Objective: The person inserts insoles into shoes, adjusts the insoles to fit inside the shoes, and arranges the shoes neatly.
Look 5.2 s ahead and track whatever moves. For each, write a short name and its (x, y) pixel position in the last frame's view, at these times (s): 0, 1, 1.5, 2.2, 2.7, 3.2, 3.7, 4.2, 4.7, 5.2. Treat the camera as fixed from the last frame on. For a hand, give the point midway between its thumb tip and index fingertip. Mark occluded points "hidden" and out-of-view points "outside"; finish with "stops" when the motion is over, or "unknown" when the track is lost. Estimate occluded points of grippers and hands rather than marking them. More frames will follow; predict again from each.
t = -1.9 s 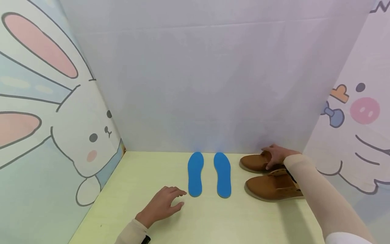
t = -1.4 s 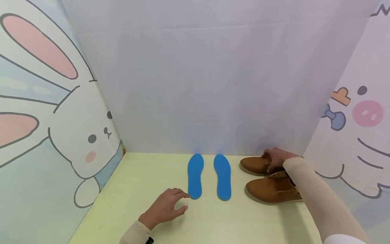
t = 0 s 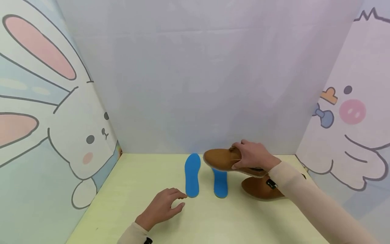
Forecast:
brown leather shoe: (233, 161) (210, 201) stops
left hand: (184, 204) (177, 197) (182, 199) (206, 200) (210, 198) (212, 198) (211, 197) (209, 197) (204, 195) (193, 198)
right hand: (233, 161) (208, 201) (206, 203) (223, 204) (221, 204) (223, 204) (225, 206) (223, 204) stops

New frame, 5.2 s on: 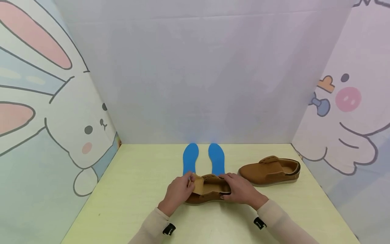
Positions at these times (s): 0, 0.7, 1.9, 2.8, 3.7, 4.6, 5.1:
left hand: (192, 185) (199, 185) (208, 193) stops
right hand: (220, 189) (220, 190) (216, 183) (216, 177) (213, 175) (216, 167) (219, 168)

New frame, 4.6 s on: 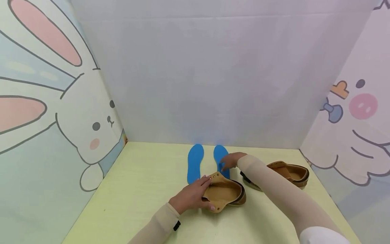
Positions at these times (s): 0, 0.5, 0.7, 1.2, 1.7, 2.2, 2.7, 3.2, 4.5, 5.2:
blue insole: (223, 165) (226, 166) (226, 166) (226, 165) (225, 164) (226, 154) (222, 146) (236, 155) (224, 185) (225, 188)
right hand: (222, 170) (225, 171) (225, 168) (222, 164) (223, 164) (225, 156) (224, 148) (238, 159) (233, 187) (231, 192)

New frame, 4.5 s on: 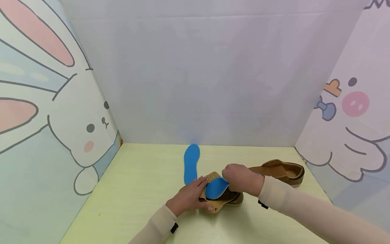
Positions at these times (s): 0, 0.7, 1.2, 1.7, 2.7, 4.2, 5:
blue insole: (224, 184) (224, 187) (221, 188) (217, 190) (211, 192) (235, 186) (210, 193)
right hand: (232, 187) (230, 191) (226, 192) (224, 194) (215, 195) (208, 194) (212, 198)

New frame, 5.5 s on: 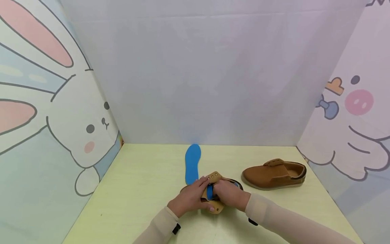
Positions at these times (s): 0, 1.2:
right hand: (215, 200) (225, 203)

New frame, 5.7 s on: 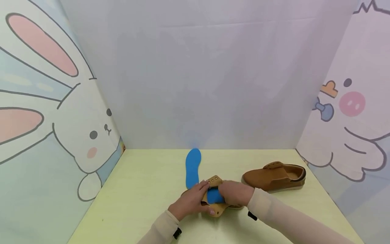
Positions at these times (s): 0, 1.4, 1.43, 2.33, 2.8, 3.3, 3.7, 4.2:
left hand: (213, 200) (206, 190) (206, 190) (215, 201) (213, 193) (214, 195) stops
right hand: (224, 200) (220, 184) (221, 184) (222, 185) (219, 193) (223, 197) (225, 197) (227, 198)

